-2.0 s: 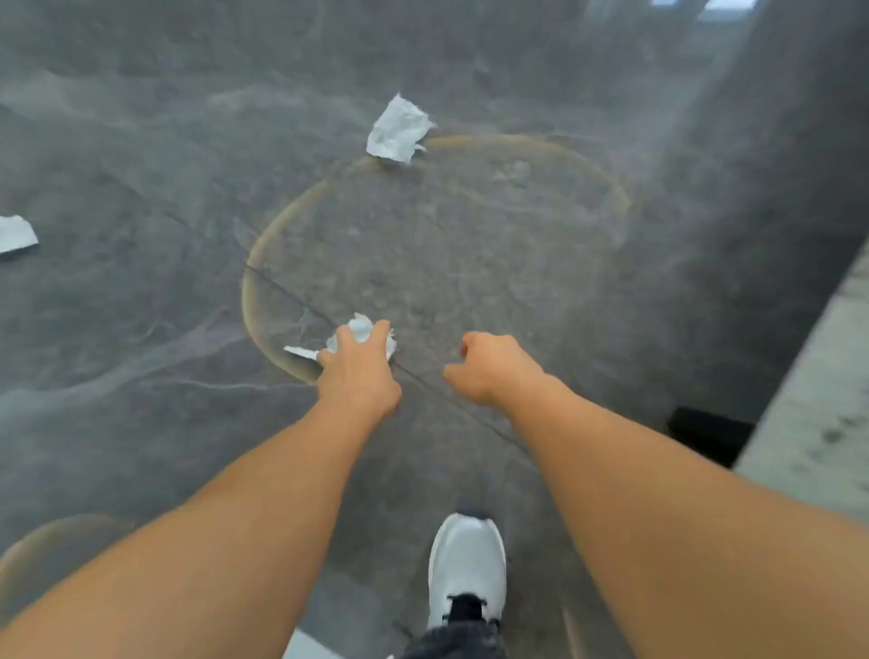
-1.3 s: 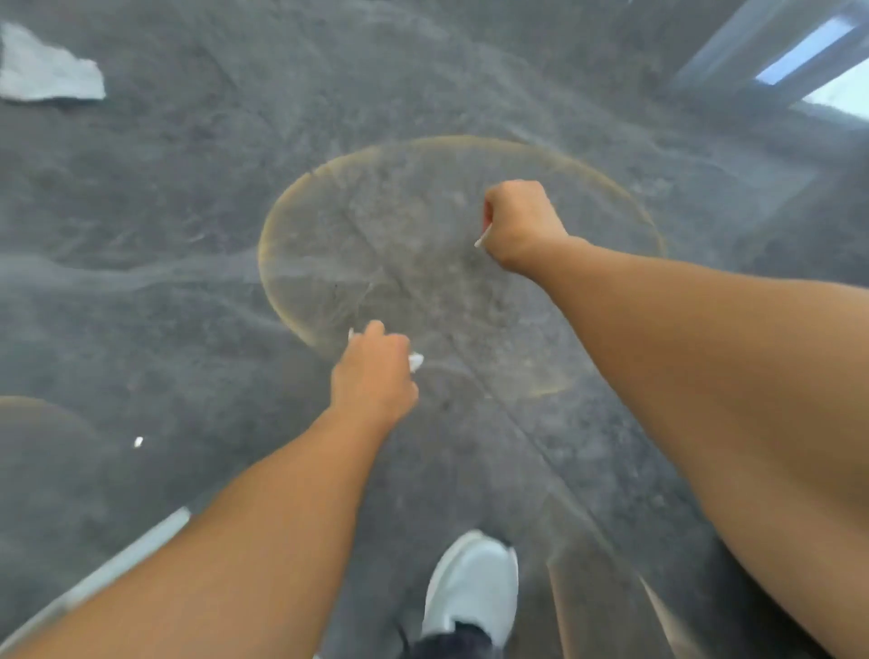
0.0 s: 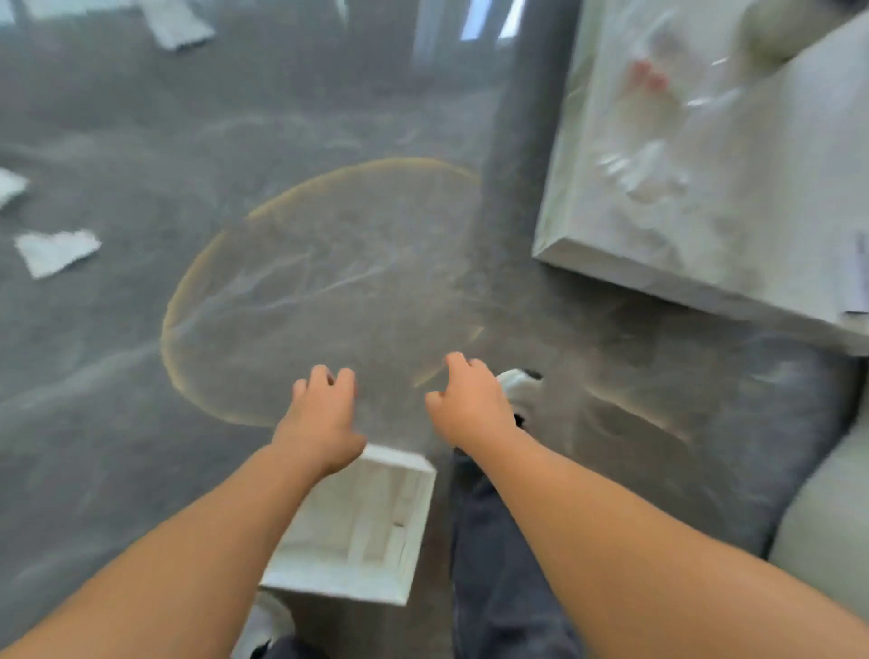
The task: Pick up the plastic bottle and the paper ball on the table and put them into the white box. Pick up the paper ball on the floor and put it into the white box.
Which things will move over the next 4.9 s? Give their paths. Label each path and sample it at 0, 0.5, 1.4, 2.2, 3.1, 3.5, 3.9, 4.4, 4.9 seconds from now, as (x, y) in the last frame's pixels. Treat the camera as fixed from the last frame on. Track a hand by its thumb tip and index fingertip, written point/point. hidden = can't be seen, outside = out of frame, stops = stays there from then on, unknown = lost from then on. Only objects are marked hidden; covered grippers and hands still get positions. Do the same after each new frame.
white box: (356, 524) (356, 524) (356, 524) (356, 524) (346, 502) (352, 504) (387, 526) stops
clear plastic bottle: (668, 65) (668, 65) (625, 97) (397, 462) (338, 543) stops
crumpled white paper: (645, 171) (645, 171) (604, 173) (332, 547) hidden hidden hidden hidden hidden
left hand: (353, 435)/(349, 400) (631, 154)/(633, 143) (628, 102)/(679, 90) (385, 458)/(445, 488) (351, 521)/(386, 514) (341, 501)/(363, 519) (58, 362)/(84, 396) outside (45, 217)/outside
right hand: (437, 390)/(447, 373) (710, 170)/(707, 166) (615, 176)/(613, 168) (323, 569)/(348, 572) (261, 551)/(272, 565) (236, 484)/(235, 501) outside outside (1, 178)/outside

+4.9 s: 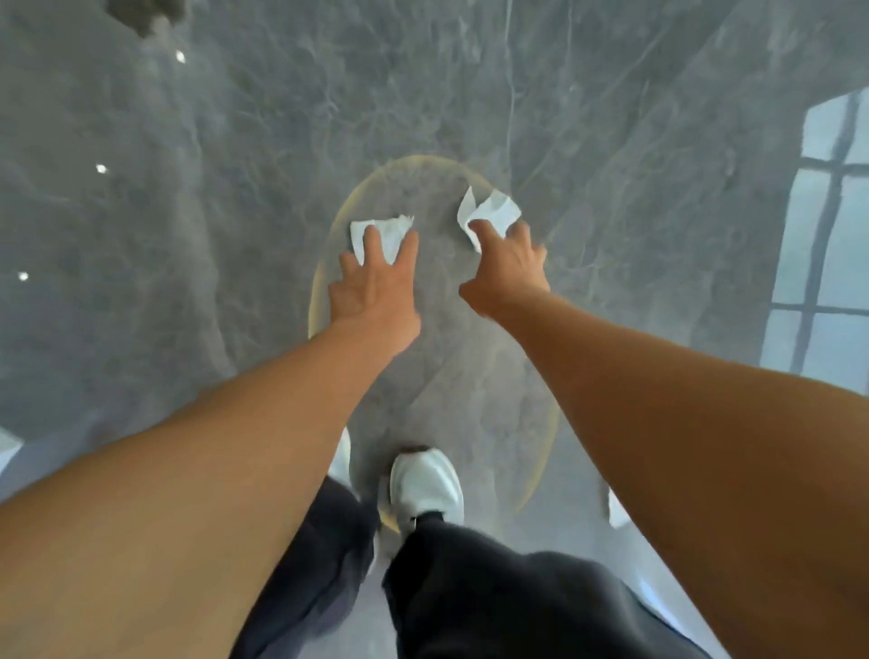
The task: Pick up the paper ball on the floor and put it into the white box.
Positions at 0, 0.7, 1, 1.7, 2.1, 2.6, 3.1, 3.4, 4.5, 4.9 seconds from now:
crumpled white paper: (487, 215) (378, 205) outside hidden hidden hidden hidden hidden hidden hidden
crumpled white paper: (766, 418) (766, 418) (766, 418) (766, 418) (766, 418) (766, 418) (766, 418) (766, 418) outside hidden
large crumpled white paper: (616, 508) (616, 508) (616, 508) (616, 508) (616, 508) (616, 508) (616, 508) (610, 475) (577, 45) outside
left hand: (406, 316)/(414, 242) (226, 226)/(233, 205) outside outside outside outside (746, 316)/(758, 325) (726, 429)/(768, 453) outside outside
right hand: (479, 288)/(472, 234) (384, 196)/(368, 203) outside outside outside (688, 27)/(673, 12) (783, 417)/(798, 405) (638, 484)/(672, 483) (612, 24)/(596, 6) outside

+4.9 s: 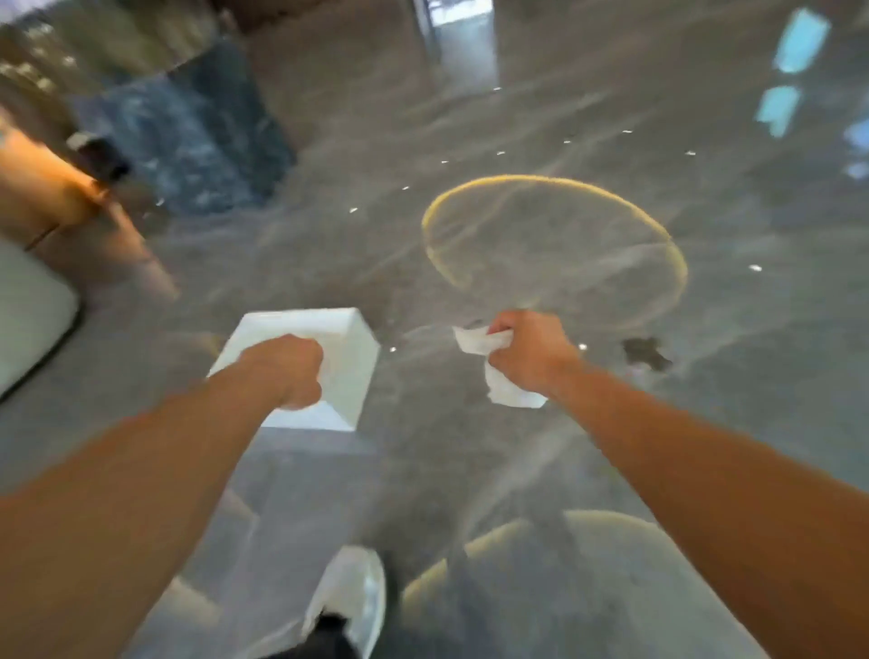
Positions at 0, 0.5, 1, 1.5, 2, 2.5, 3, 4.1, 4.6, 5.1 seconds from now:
large crumpled white paper: (498, 365) (297, 381) (307, 338) hidden hidden hidden hidden hidden hidden hidden
crumpled white paper: hidden hidden hidden hidden hidden hidden hidden hidden outside (287, 585)
left hand: (310, 383)/(316, 371) (253, 375)/(257, 373) (271, 364)/(275, 335) (256, 418)/(261, 406) outside unknown
right hand: (499, 350)/(487, 337) (291, 372)/(289, 368) (293, 329)/(297, 313) (310, 376)/(312, 370) outside outside unknown

